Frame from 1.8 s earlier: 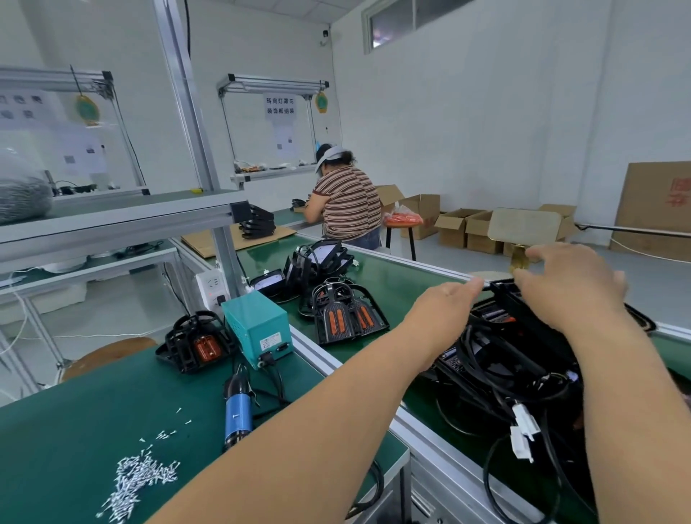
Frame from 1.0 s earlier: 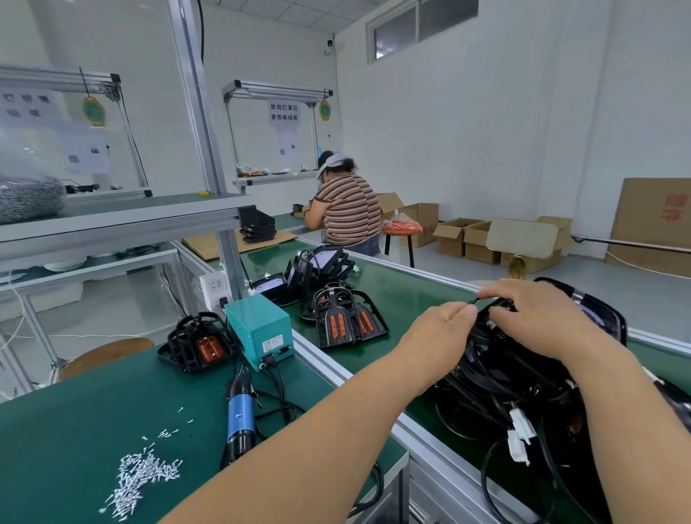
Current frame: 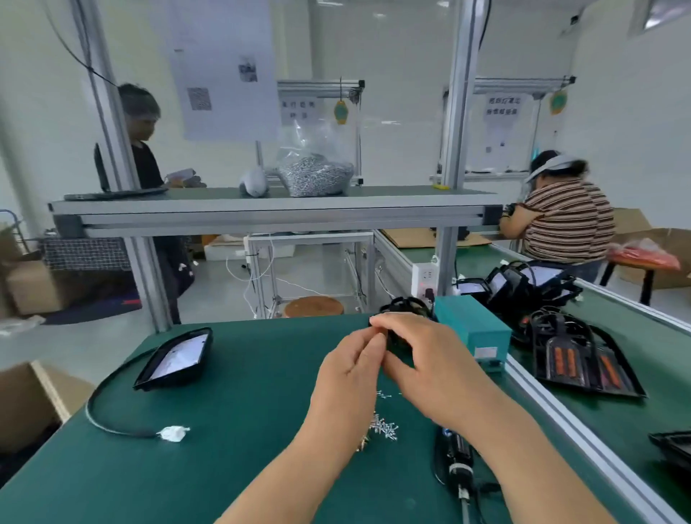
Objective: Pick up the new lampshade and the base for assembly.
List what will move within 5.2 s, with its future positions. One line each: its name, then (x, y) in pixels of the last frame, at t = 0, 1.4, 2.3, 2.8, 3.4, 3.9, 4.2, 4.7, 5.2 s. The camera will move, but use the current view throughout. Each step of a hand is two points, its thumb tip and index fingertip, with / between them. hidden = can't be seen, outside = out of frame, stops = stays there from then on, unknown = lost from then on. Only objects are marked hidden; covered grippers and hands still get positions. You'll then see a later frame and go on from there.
black lamp base with white LED board and cable: (176, 359) (259, 406) (276, 456) (282, 461) (278, 476) (278, 476) (290, 478) stops
black lampshade with orange lenses: (408, 309) (408, 309) (408, 309) (408, 309) (407, 332) (387, 309) (299, 337) (266, 367) (287, 461)
left hand: (378, 339)/(398, 328) (259, 453)/(264, 442) (288, 436)/(256, 425) (305, 445)/(267, 428) (303, 447)/(268, 428) (303, 445)/(281, 434) (289, 363)/(292, 363) (255, 365)/(256, 350) (256, 503)/(298, 464)
right hand: (376, 350)/(366, 316) (281, 415)/(278, 410) (320, 381)/(316, 391) (383, 345)/(389, 345) (410, 366)/(408, 358) (389, 324)/(396, 316) (309, 384)/(317, 377) (308, 375)/(321, 364) (345, 410)/(335, 421)

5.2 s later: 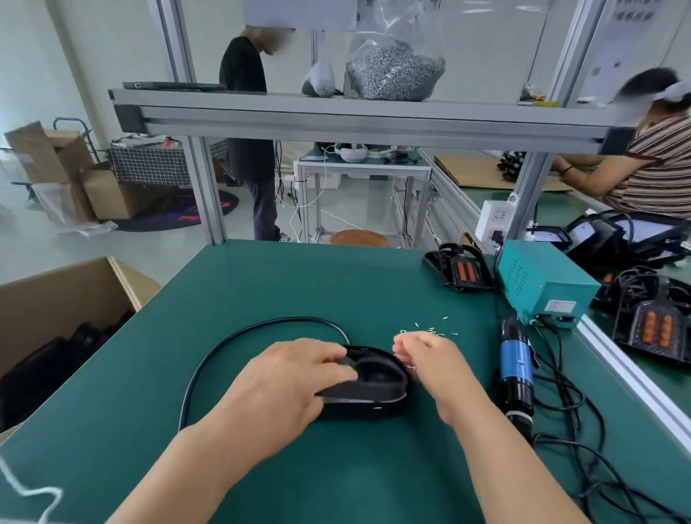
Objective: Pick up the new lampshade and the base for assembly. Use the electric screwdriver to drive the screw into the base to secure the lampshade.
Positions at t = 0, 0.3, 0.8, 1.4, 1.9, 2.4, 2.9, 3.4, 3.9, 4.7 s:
blue and black electric screwdriver: (516, 365) (516, 365) (516, 365) (516, 365) (516, 365) (516, 365) (516, 365) (529, 346) (520, 276) (517, 218)
left hand: (315, 412)/(358, 385) (354, 399)/(363, 383) (365, 374)/(367, 350) (378, 374)/(369, 378) (332, 334)/(318, 308) (315, 346)/(320, 358) (362, 308)/(349, 305) (402, 318)/(409, 320) (433, 308)/(430, 308) (400, 354)/(403, 320)
right hand: (403, 342)/(391, 350) (407, 376)/(388, 351) (400, 356)/(387, 361) (408, 360)/(391, 364) (385, 352)/(381, 369) (363, 377)/(377, 362) (485, 341)/(521, 323) (503, 374)/(517, 356) (470, 295)/(483, 299) (453, 228)/(472, 213)

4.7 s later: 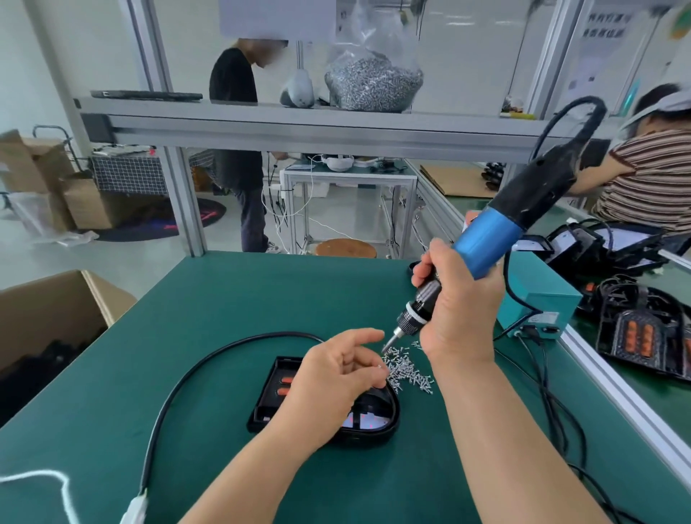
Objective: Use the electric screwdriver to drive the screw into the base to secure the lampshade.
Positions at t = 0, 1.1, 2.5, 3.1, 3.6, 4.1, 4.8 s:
blue and black electric screwdriver: (488, 240) (442, 250) (447, 248) (392, 279) (367, 285) (350, 292) (442, 267)
small silver screw: (383, 355) (372, 367) (372, 363) (363, 381) hidden hidden hidden
left hand: (380, 374)/(382, 337) (375, 367)/(394, 355) (363, 368)/(376, 343) (342, 369)/(347, 355) (339, 366)/(346, 357) (339, 366)/(344, 363) (344, 367)/(348, 358)
right hand: (430, 243)/(449, 228) (385, 254)/(408, 231) (389, 250)/(412, 231) (353, 289)/(369, 291) (335, 292)/(351, 288) (319, 304)/(335, 300) (401, 268)/(423, 270)

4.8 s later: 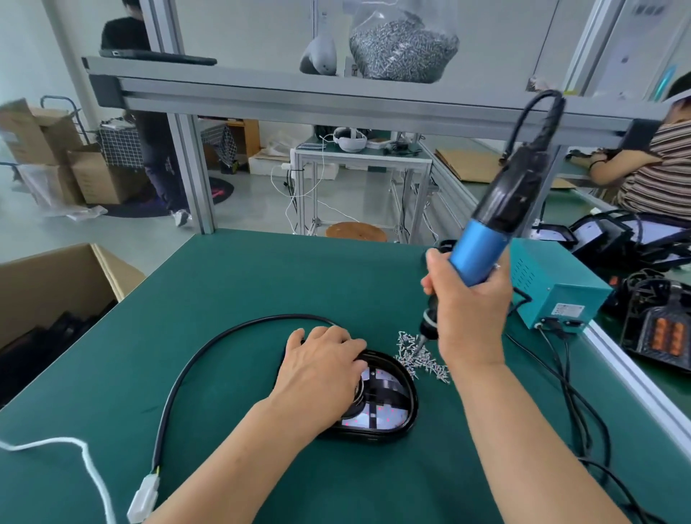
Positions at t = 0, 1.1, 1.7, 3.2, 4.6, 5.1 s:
blue and black electric screwdriver: (478, 252) (553, 279) (596, 261) (551, 233) (376, 314) (374, 319)
left hand: (361, 352)/(365, 343) (436, 372)/(444, 367) (428, 334)/(441, 326) (378, 290)/(364, 325) (343, 360)/(358, 356) (342, 362)/(358, 358)
right hand: (430, 252)/(454, 254) (499, 272)/(534, 278) (534, 249)/(575, 255) (478, 226)/(520, 227) (328, 332)/(352, 321) (329, 335)/(351, 320)

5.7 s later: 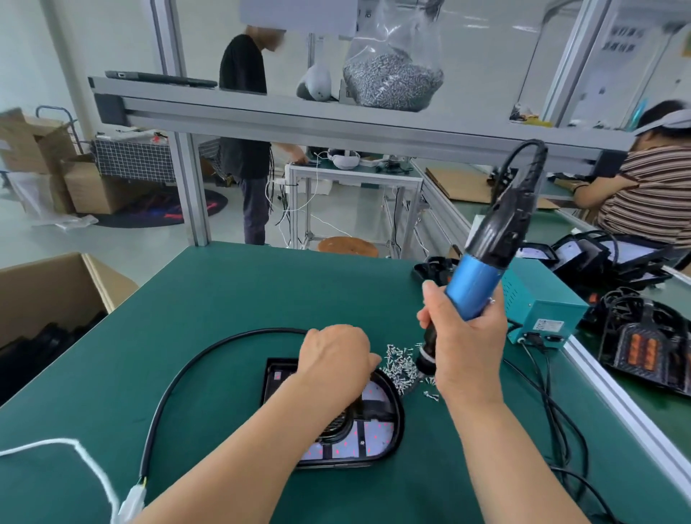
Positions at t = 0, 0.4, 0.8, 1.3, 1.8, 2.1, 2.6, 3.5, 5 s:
blue and black electric screwdriver: (473, 284) (494, 286) (491, 287) (508, 278) (509, 252) (494, 256) (478, 258) (397, 265) (310, 290)
small silver screw: hidden hidden hidden hidden (398, 352) (398, 357) (394, 359) (330, 375) hidden
left hand: (372, 351)/(349, 367) (409, 392)/(391, 368) (401, 374)/(398, 368) (390, 337)/(397, 339) (397, 361)/(407, 336) (395, 359)/(407, 327) (390, 361)/(405, 331) (288, 342)/(268, 372) (297, 354)/(289, 380)
right hand: (425, 283)/(449, 288) (449, 280)/(473, 283) (447, 282)/(472, 281) (460, 271)/(486, 272) (456, 242)/(486, 245) (444, 246)/(471, 252) (428, 251)/(455, 256) (347, 267)/(363, 271) (268, 299)/(286, 292)

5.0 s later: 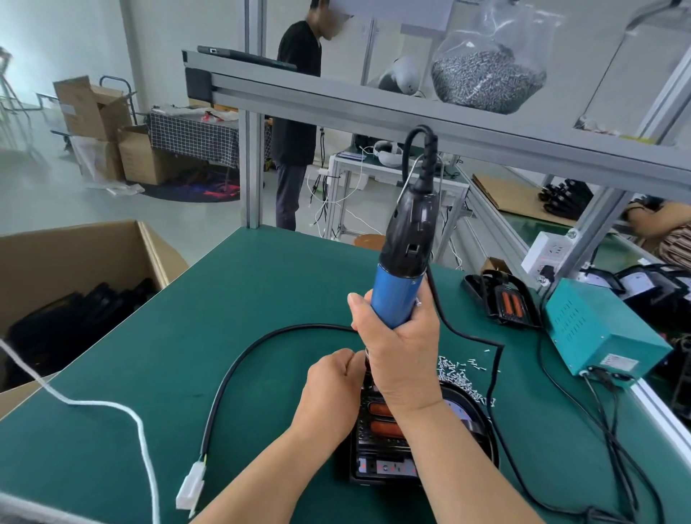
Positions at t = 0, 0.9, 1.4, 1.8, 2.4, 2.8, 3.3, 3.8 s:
blue and black electric screwdriver: (395, 294) (566, 312) (591, 326) (617, 303) (639, 285) (620, 280) (572, 287) (464, 320)
small silver screw: hidden hidden hidden (451, 362) (446, 370) (440, 370) (444, 396) (405, 450)
left hand: (355, 354)/(345, 379) (397, 350)/(392, 358) (416, 371)/(416, 368) (447, 362)/(449, 360) (434, 370)/(458, 370) (430, 371)/(455, 358) (390, 348)/(385, 355) (380, 371)/(386, 392)
right hand: (348, 297)/(371, 293) (518, 295)/(551, 297) (530, 308)/(567, 317) (559, 284)/(588, 293) (569, 261)/(602, 268) (550, 258)/(594, 252) (499, 270)/(536, 276) (402, 328)/(420, 328)

